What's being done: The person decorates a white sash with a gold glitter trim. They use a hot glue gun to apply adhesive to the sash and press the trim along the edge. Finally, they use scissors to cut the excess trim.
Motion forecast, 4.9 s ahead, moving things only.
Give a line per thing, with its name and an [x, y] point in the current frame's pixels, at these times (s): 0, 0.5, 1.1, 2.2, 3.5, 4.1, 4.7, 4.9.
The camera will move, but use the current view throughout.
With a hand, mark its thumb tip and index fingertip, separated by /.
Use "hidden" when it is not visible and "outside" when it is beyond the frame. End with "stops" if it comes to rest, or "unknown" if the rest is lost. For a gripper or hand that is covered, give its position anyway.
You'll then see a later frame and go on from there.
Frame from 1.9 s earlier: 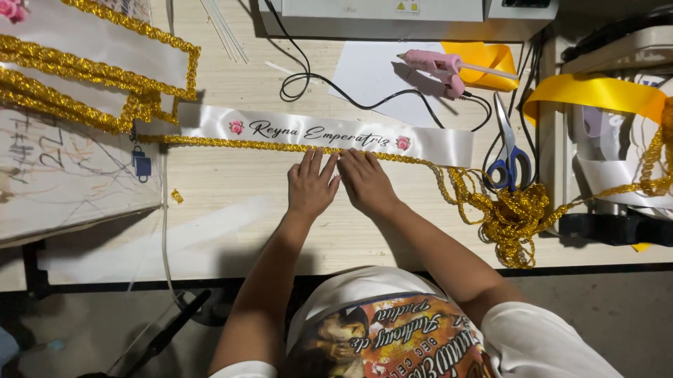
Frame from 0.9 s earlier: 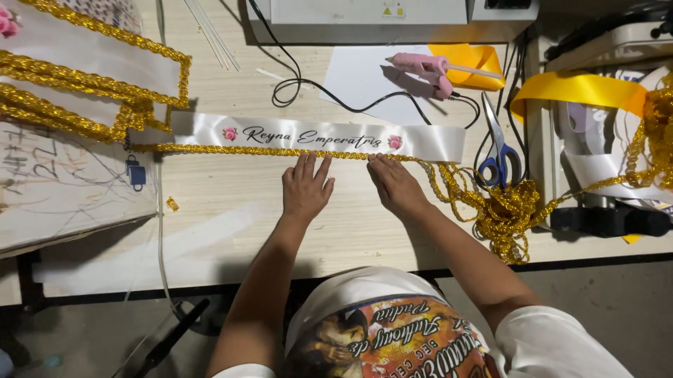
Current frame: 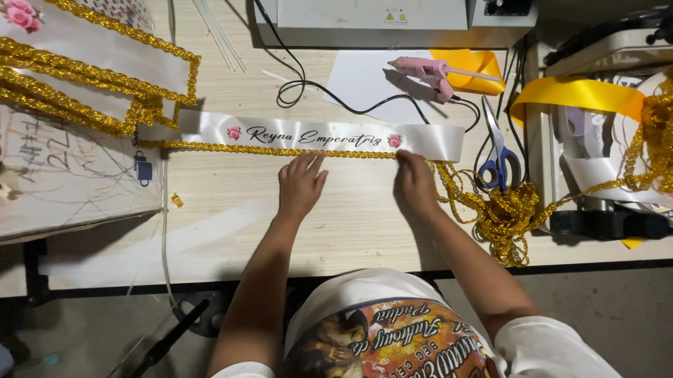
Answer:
white printed satin sash: [310, 136] [313, 132] [312, 134] [329, 128] [268, 149] [251, 159] [250, 164] [252, 164]
gold glitter trim: [404, 156] [407, 152] [409, 150] [419, 141] [373, 159] [350, 166] stops
left hand: [327, 173]/[324, 153] [317, 168]/[312, 152] [350, 179]/[347, 156] [205, 146]/[189, 157] [133, 158]/[135, 154] [150, 179]/[136, 173] [143, 182]/[122, 172] [298, 175]/[300, 168]
right hand: [404, 166]/[400, 153] [420, 157]/[422, 148] [360, 173]/[359, 157] [433, 137]/[430, 134] [390, 160]/[390, 158] [360, 164]/[365, 165] stops

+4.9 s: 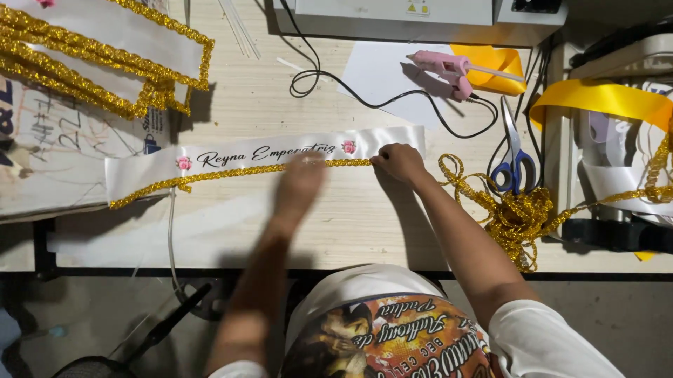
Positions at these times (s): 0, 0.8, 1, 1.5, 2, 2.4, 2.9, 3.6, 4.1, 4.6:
white printed satin sash: [266, 153] [267, 151] [267, 150] [266, 146] [265, 148] [262, 148] [266, 151] [263, 151] [261, 149] [252, 149]
gold glitter trim: [363, 162] [366, 163] [379, 173] [382, 177] [383, 180] [379, 180] [381, 175] [378, 171] [376, 178] [369, 172]
pink hot glue gun: [446, 66] [446, 66] [446, 66] [446, 66] [444, 57] [425, 52] [426, 112] [428, 120] [417, 119] [412, 121]
left hand: [313, 167]/[315, 160] [373, 176]/[376, 156] [365, 167]/[368, 156] [357, 169]/[362, 159] [371, 188]/[362, 171] [359, 173]/[361, 168] [356, 164]/[363, 162] [360, 162]/[357, 157] [358, 165]/[357, 159] [349, 157]/[344, 156]
right hand: [371, 160]/[380, 160] [381, 174]/[382, 173] [405, 178]/[407, 175] [451, 195]/[451, 194] [446, 76]/[462, 57] [427, 67]/[433, 59] [428, 128]/[428, 119] [429, 138]/[428, 127] [416, 136]/[407, 127] [414, 138]/[409, 136]

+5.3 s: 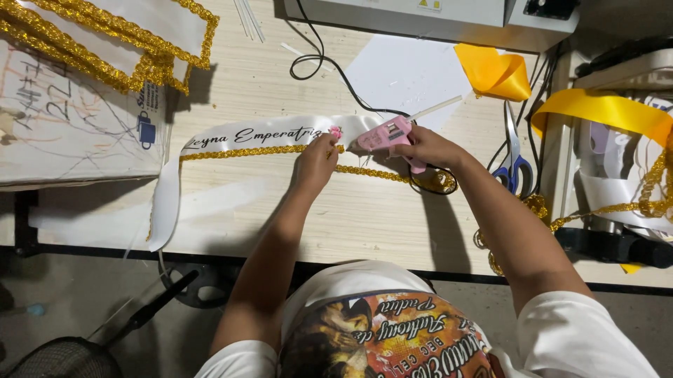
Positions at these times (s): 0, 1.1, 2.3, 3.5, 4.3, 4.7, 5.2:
pink hot glue gun: [389, 135] [391, 129] [368, 133] [368, 133] [412, 137] [433, 138] [437, 145]
right hand: [393, 153]/[394, 142] [398, 145]/[398, 136] [374, 144]/[374, 136] [374, 146]/[376, 138] [417, 149]/[418, 144] [438, 151]/[438, 144] [439, 159]/[441, 151]

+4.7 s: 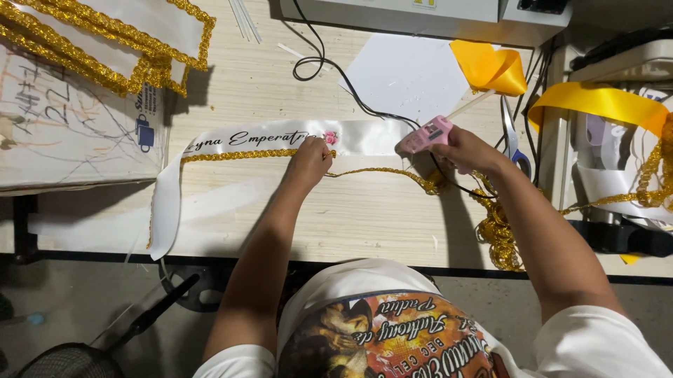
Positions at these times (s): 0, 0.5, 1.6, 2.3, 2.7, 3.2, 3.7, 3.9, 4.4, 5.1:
gold glitter trim: [360, 170] [360, 169] [363, 168] [357, 159] [359, 167] [365, 154] stops
pink hot glue gun: [428, 135] [432, 142] [478, 95] stops
right hand: [434, 148]/[434, 141] [435, 155]/[437, 148] [470, 110]/[473, 109] [340, 178]/[340, 168] [365, 173]/[367, 166] [405, 155]/[406, 152] [403, 150]/[406, 149] [402, 150]/[408, 149] [410, 151]/[416, 147] [415, 157]/[410, 150]

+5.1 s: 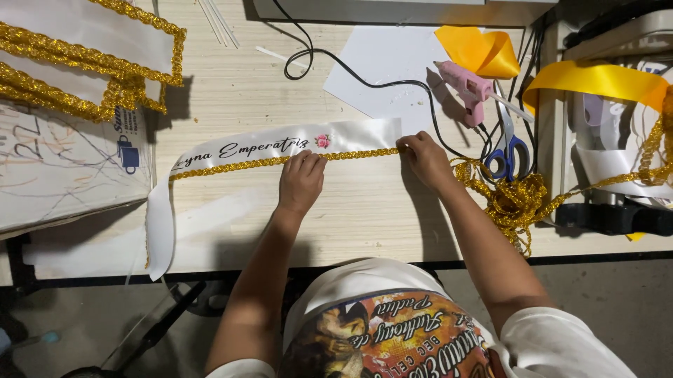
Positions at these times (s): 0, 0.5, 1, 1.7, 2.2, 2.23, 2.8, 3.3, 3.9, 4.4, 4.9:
right hand: [406, 151]/[400, 144] [405, 152]/[400, 145] [404, 150]/[401, 144] [399, 157]/[396, 148] [402, 155]/[402, 148] [403, 154]/[403, 148] [350, 178]/[348, 164] [350, 179]/[345, 158] [376, 175]/[379, 154] [385, 173]/[391, 154] [399, 164]/[403, 153]

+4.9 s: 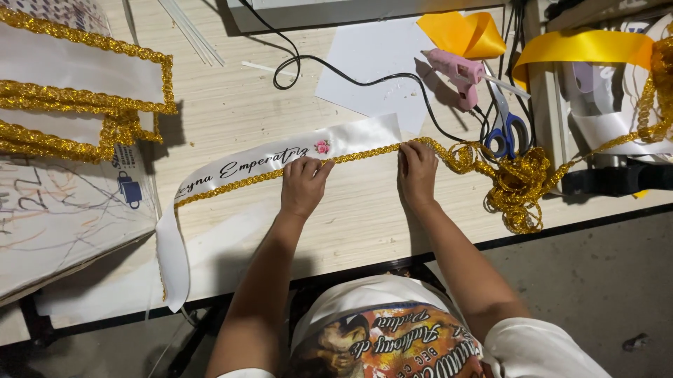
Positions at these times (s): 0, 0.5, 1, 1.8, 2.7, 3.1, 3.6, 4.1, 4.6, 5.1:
left hand: [323, 170]/[331, 162] [323, 170]/[331, 161] [322, 169]/[331, 161] [319, 169]/[321, 160] [331, 181]/[329, 178] [333, 184]/[330, 182] [332, 184]/[329, 182] [332, 184]/[329, 184] [331, 183]/[329, 181] [331, 183]/[330, 178]
right hand: [400, 155]/[403, 144] [400, 155]/[402, 144] [418, 154]/[413, 148] [340, 180]/[337, 165] [341, 184]/[337, 161] [343, 184]/[338, 162] [392, 161]/[395, 159] [404, 163]/[410, 160] [417, 150]/[416, 146] [342, 186]/[344, 182]

